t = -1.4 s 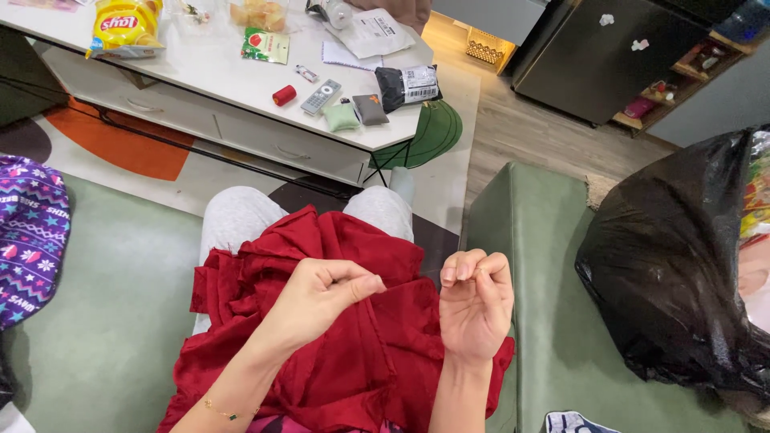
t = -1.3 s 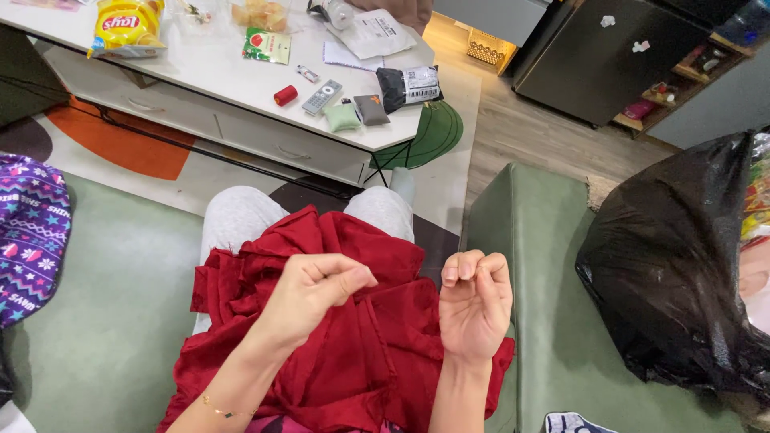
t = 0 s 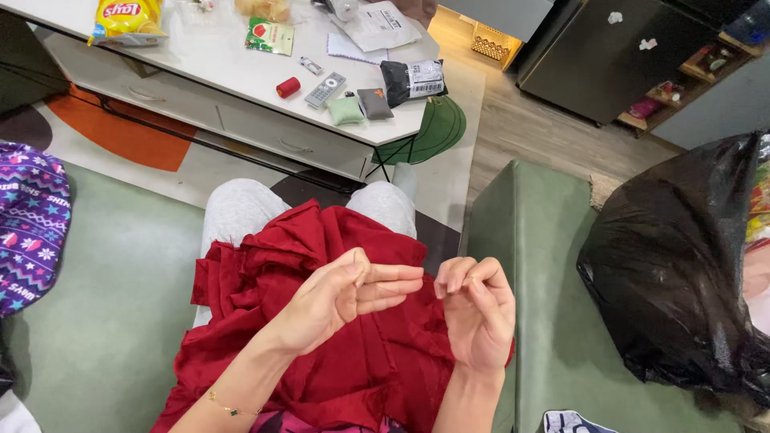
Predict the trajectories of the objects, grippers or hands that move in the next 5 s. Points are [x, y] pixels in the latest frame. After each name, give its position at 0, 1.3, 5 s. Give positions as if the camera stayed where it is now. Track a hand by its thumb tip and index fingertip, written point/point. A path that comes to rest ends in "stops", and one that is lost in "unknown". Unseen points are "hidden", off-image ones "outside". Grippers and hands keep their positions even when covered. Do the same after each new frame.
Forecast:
sewing needle with red thread: [436, 281] [386, 190] hidden
left hand: [365, 261]/[357, 288] [367, 183]/[319, 174] [122, 128]/[115, 126]
right hand: [473, 280]/[470, 294] [440, 251]/[439, 257] [456, 272]/[454, 271]

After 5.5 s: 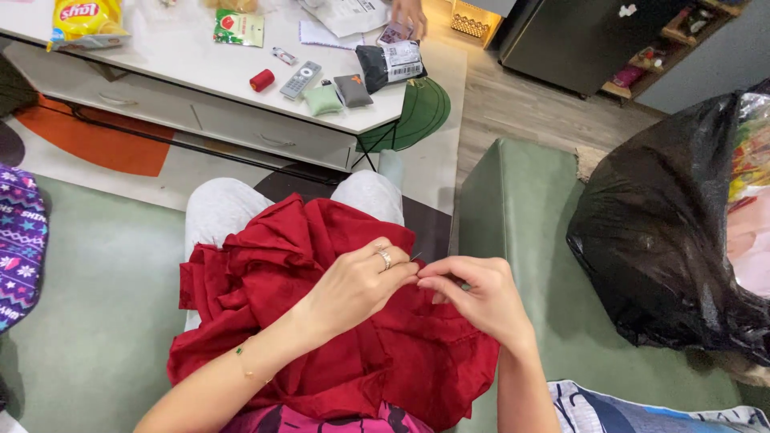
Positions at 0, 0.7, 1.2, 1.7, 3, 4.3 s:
sewing needle with red thread: [415, 257] [373, 244] [380, 246] [402, 285] [338, 244] [3, 110]
left hand: [415, 279]/[413, 268] [379, 262]/[376, 253] [374, 249]/[375, 250] [395, 295]/[394, 294] [347, 254]/[340, 257] outside
right hand: [422, 281]/[418, 276] [406, 301]/[414, 295] [397, 265]/[398, 251] [412, 281]/[411, 283] [365, 333]/[406, 354] [528, 305]/[535, 316]

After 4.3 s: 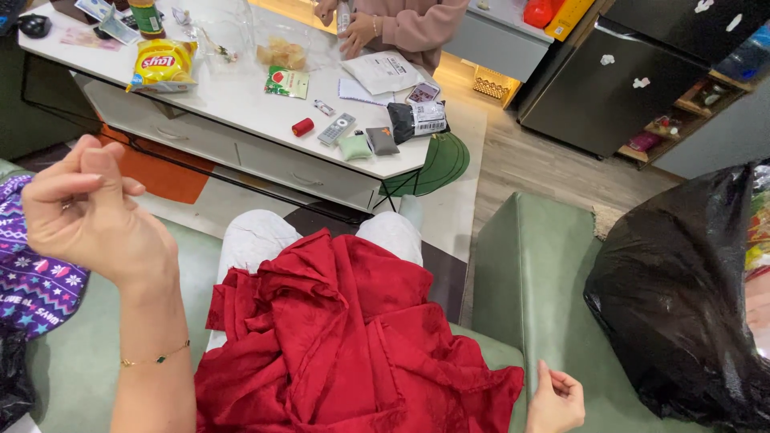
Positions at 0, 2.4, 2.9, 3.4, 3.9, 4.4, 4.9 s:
sewing needle with red thread: [118, 144] hidden hidden [447, 273] [424, 255] hidden hidden
left hand: [95, 152]/[95, 185] [451, 415]/[454, 424] [460, 420]/[462, 419] [356, 290]/[359, 285] [288, 272]/[289, 268] [288, 289]/[288, 283] [309, 283]/[315, 274]

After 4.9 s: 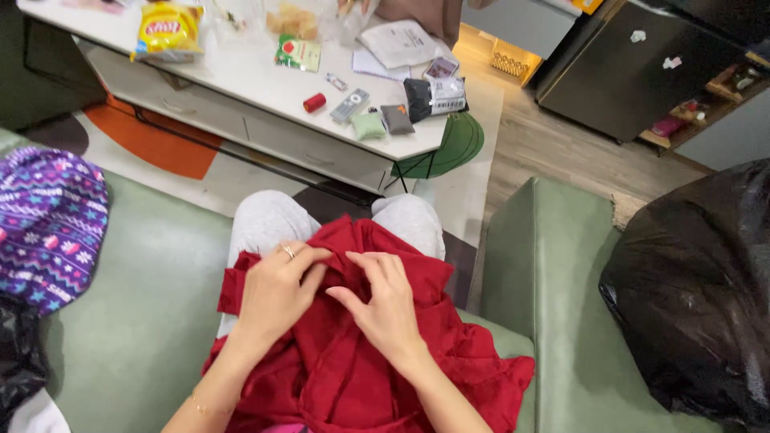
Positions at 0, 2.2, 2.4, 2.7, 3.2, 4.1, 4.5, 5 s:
red satin garment: [355, 337] [348, 274] [344, 278] [349, 290] [347, 300] [351, 304] [355, 303] [346, 277]
left hand: [321, 264]/[327, 255] [111, 37]/[120, 20] [144, 101]/[159, 93] [135, 185]/[144, 169] [398, 408]/[427, 352] [376, 304]/[338, 224] [380, 316]/[343, 225] [387, 319]/[387, 285]

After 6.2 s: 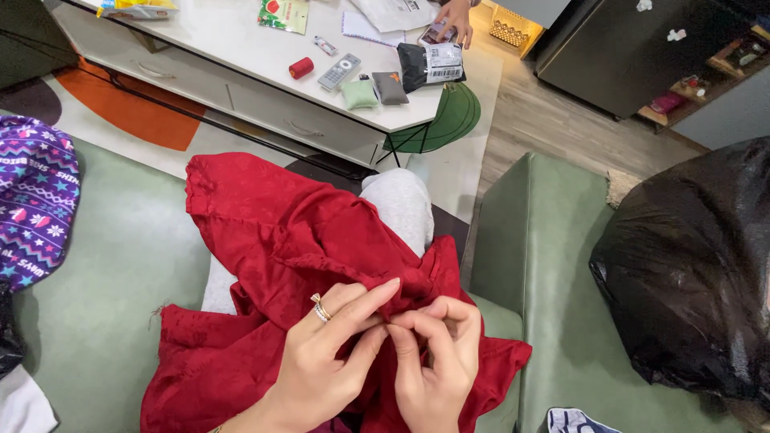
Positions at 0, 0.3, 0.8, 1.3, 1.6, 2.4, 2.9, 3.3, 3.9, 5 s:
red satin garment: [331, 274] [333, 275] [333, 269] [351, 281] [351, 281] [343, 267] [341, 262] [343, 262] [342, 271] [341, 276]
sewing needle with red thread: hidden hidden hidden [431, 215] [427, 208] [428, 211] [431, 217] [431, 208] [387, 317] [384, 329]
left hand: [377, 318]/[392, 284] [380, 324]/[397, 286] [380, 315]/[385, 278] [360, 303]/[351, 251] [361, 305]/[352, 255] [361, 309]/[353, 280] [360, 306]/[351, 271] [358, 305]/[350, 268] [367, 329]/[361, 285] [371, 334]/[369, 292]
right hand: [398, 319]/[398, 317] [398, 318]/[398, 325] [391, 313]/[391, 316] [432, 223]/[436, 217] [427, 213]/[429, 206] [439, 220]/[431, 209] [438, 226]/[431, 215] [434, 215]/[433, 207] [394, 321]/[395, 307] [399, 334]/[395, 328]

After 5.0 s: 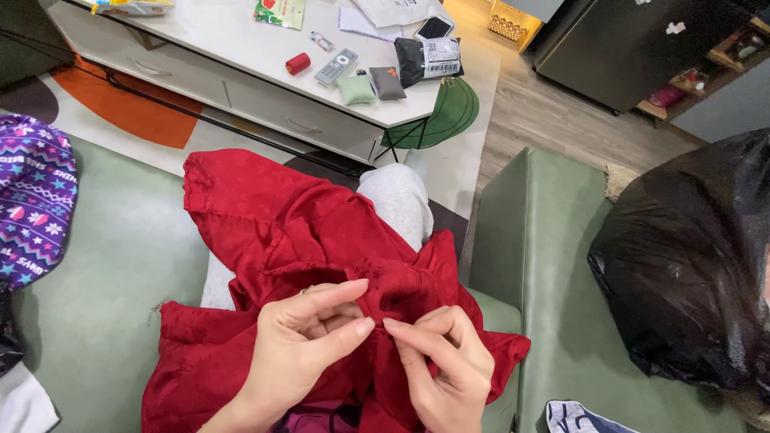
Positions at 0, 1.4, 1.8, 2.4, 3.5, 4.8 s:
red satin garment: [337, 271] [337, 255] [337, 253] [333, 278] stops
sewing needle with red thread: [380, 324] hidden hidden [407, 346] [385, 341] [384, 351]
left hand: [368, 329]/[365, 286] [357, 299]/[347, 262] [356, 299]/[345, 261] [375, 331]/[373, 293] [376, 343]/[375, 303] [375, 351]/[371, 314]

